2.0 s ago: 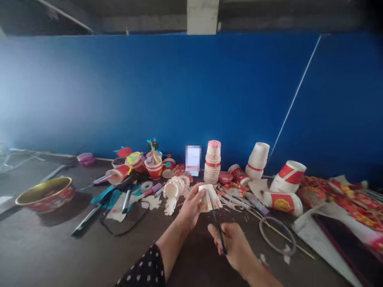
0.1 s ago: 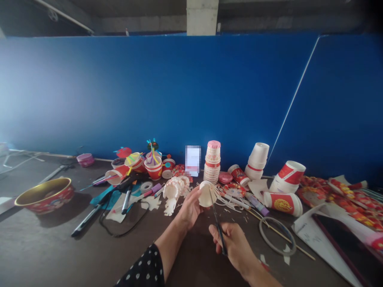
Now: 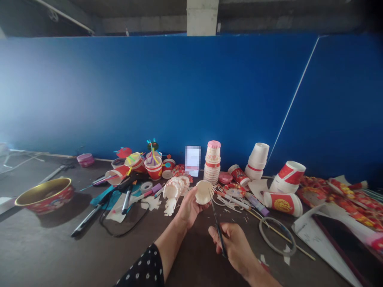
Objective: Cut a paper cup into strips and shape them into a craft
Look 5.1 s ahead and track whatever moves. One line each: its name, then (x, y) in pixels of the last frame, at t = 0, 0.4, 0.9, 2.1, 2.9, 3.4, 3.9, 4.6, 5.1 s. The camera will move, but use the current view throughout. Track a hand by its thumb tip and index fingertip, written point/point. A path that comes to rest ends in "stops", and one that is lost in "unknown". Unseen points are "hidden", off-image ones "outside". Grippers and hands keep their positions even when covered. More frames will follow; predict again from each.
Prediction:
white paper cup cut into strips: (204, 193) (202, 192) (205, 192) (205, 192) (210, 194) (210, 194) (210, 195) (216, 198) (232, 208)
black-handled scissors: (218, 225) (230, 211) (235, 216) (235, 220) (234, 226) (234, 223) (238, 212) (247, 208) (247, 208)
left hand: (198, 186)/(205, 188) (194, 184)/(203, 185) (198, 186)/(204, 186) (197, 185)/(203, 185) (205, 190)/(204, 186) (205, 189)/(202, 185) (207, 192)/(202, 185) (221, 210)/(211, 186) (236, 228)/(230, 201)
right hand: (208, 228)/(217, 246) (226, 215)/(232, 227) (235, 225)/(241, 219) (238, 232)/(243, 223) (241, 237)/(242, 226) (243, 232)/(242, 226) (246, 220)/(244, 219) (227, 211)/(216, 209) (240, 204)/(236, 198)

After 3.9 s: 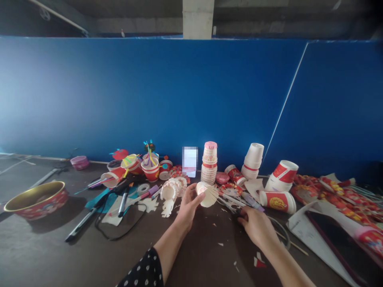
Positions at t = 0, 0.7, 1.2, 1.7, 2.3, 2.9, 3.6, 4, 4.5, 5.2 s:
white paper cup cut into strips: (207, 195) (213, 198) (228, 207) (230, 214) (223, 213) (223, 221) (227, 217) (225, 219) (224, 220) (223, 223)
black-handled scissors: (235, 211) (243, 208) stops
left hand: (204, 192)/(199, 185) (218, 209)/(208, 186) (232, 226)/(226, 200) (216, 197)/(231, 208) (214, 197)/(217, 201) (218, 203)/(211, 206) (211, 199)/(217, 207) (215, 198)/(224, 209) (217, 203)/(217, 207) (217, 207)/(213, 203)
right hand: (242, 218)/(241, 217) (223, 210)/(213, 209) (236, 202)/(232, 197) (239, 204)/(237, 198) (235, 206)/(232, 203) (233, 206)/(223, 206) (237, 202)/(228, 202) (234, 206)/(228, 200) (231, 206)/(225, 205) (228, 209)/(222, 209)

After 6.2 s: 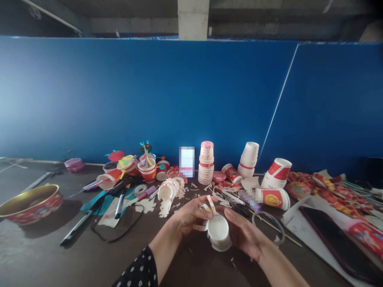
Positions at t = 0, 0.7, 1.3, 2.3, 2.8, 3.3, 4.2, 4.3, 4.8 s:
white paper cup cut into strips: (218, 230) (221, 240) (226, 249) (222, 238) (225, 248) (222, 228) (222, 236) stops
left hand: (213, 218)/(215, 201) (217, 234)/(223, 212) (220, 243)/(221, 236) (220, 228)/(218, 225) (223, 241)/(225, 234) (220, 222)/(219, 217) (223, 226)/(223, 224) (223, 227)/(225, 223) (222, 230)/(223, 225)

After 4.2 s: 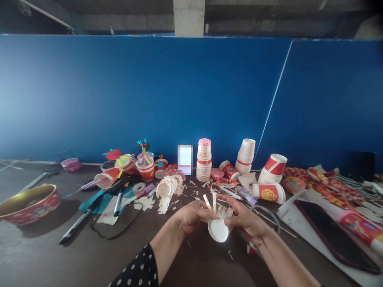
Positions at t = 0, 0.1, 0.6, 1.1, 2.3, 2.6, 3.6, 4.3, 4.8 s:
white paper cup cut into strips: (218, 227) (218, 228) (218, 229) (220, 232) (215, 222) (217, 226) (217, 233) (216, 236) (216, 231)
left hand: (219, 218)/(220, 216) (219, 219)/(221, 216) (218, 222)/(220, 217) (221, 226)/(223, 217) (216, 213)/(217, 207) (219, 218)/(221, 208) (221, 225)/(222, 217) (222, 229)/(224, 221) (223, 222)/(224, 216)
right hand: (226, 222)/(216, 196) (226, 224)/(215, 196) (224, 225)/(213, 196) (225, 227)/(214, 193) (222, 215)/(215, 196) (223, 215)/(216, 206) (225, 231)/(217, 222) (223, 235)/(220, 227) (222, 229)/(222, 224)

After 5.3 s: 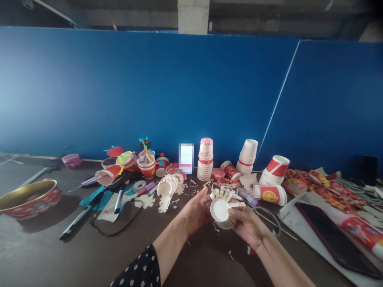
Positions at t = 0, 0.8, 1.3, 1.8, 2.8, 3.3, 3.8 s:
left hand: (207, 187)/(220, 198) (215, 194)/(223, 199) (209, 189)/(218, 202) (216, 200)/(212, 203) (213, 203)/(215, 204) (213, 209)/(211, 211) (214, 210)/(210, 210)
right hand: (228, 211)/(224, 208) (228, 211)/(218, 196) (232, 204)/(225, 192) (231, 205)/(222, 192) (233, 212)/(223, 192) (231, 214)/(220, 197) (229, 214)/(219, 197)

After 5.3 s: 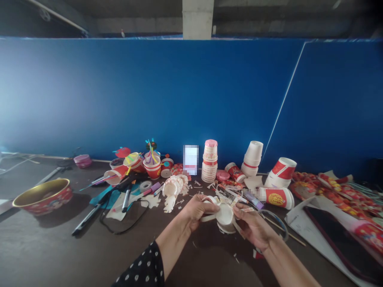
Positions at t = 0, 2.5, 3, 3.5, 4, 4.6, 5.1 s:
white paper cup cut into strips: (226, 217) (228, 223) (227, 225) (228, 226) (226, 225) (226, 226) (227, 229)
left hand: (222, 208)/(216, 209) (225, 215)/(223, 213) (227, 214)/(225, 211) (229, 218)/(226, 214) (226, 214)/(222, 213) (223, 213)/(216, 215) (223, 218)/(219, 216)
right hand: (233, 209)/(231, 209) (227, 213)/(227, 212) (227, 214)/(223, 211) (223, 214)/(218, 209) (224, 213)/(221, 209) (224, 213)/(221, 209) (224, 214)/(218, 204)

